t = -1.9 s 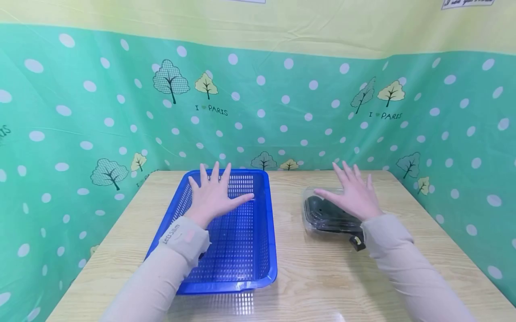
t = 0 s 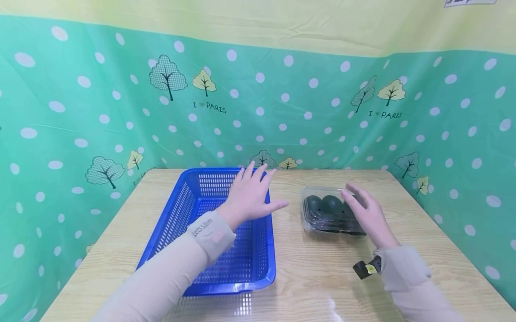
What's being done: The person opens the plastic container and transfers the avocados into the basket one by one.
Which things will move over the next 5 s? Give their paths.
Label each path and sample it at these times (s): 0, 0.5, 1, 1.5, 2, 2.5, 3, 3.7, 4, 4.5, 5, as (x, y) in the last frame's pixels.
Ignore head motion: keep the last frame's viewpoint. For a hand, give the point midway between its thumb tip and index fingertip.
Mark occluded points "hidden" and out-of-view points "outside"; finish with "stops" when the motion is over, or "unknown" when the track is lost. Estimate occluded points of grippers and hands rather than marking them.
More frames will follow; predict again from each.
left hand: (279, 186) (293, 194) (305, 206) (310, 213) (309, 224) (307, 227) (306, 228) (302, 227) stops
right hand: (346, 187) (346, 195) (342, 205) (340, 214) (338, 223) (335, 234) (335, 236) stops

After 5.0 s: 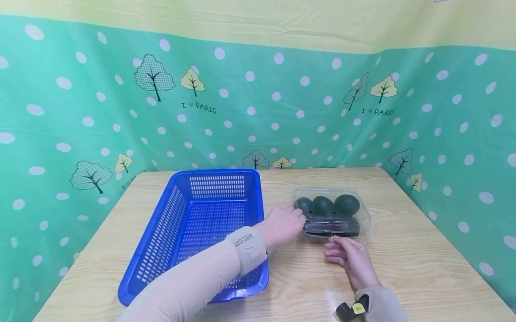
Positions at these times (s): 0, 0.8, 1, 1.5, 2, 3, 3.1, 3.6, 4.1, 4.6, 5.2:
left hand: (297, 226) (296, 227) (296, 226) (294, 230) (296, 229) (299, 210) (298, 205) (295, 187) (294, 172) (289, 167) (291, 166)
right hand: (330, 239) (329, 242) (329, 241) (331, 242) (330, 242) (331, 244) (331, 245) (330, 248) (328, 248) (353, 228) (369, 201)

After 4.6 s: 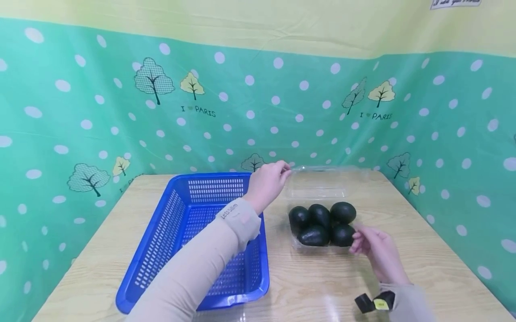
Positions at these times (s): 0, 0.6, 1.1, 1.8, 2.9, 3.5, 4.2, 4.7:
left hand: (289, 170) (291, 169) (292, 167) (290, 165) (298, 174) (311, 177) (317, 187) (311, 198)
right hand: (352, 232) (368, 204) (362, 213) (356, 216) stops

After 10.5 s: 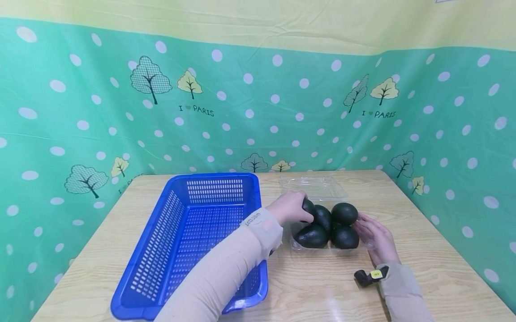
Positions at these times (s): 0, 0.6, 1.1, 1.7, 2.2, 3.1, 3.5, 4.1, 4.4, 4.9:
dark green avocado: (305, 209) (307, 206) (308, 203) (311, 201) (314, 198) (317, 194) (315, 188) (309, 180) (306, 176) (296, 171)
left hand: (308, 214) (309, 211) (309, 205) (312, 200) (316, 196) (318, 190) (316, 185) (308, 172) (305, 170) (294, 164)

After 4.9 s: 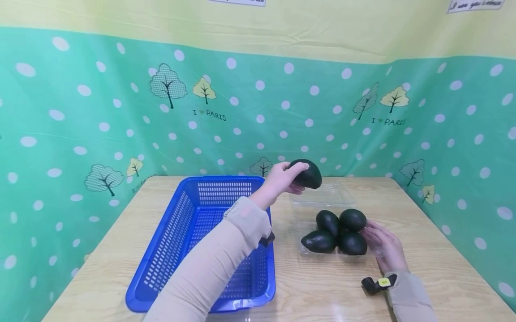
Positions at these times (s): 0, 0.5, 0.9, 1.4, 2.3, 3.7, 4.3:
dark green avocado: (305, 174) (292, 172) (281, 172) (267, 174) (253, 179) (246, 189) (245, 195)
left hand: (303, 168) (288, 166) (277, 166) (263, 168) (247, 173) (241, 182) (241, 189)

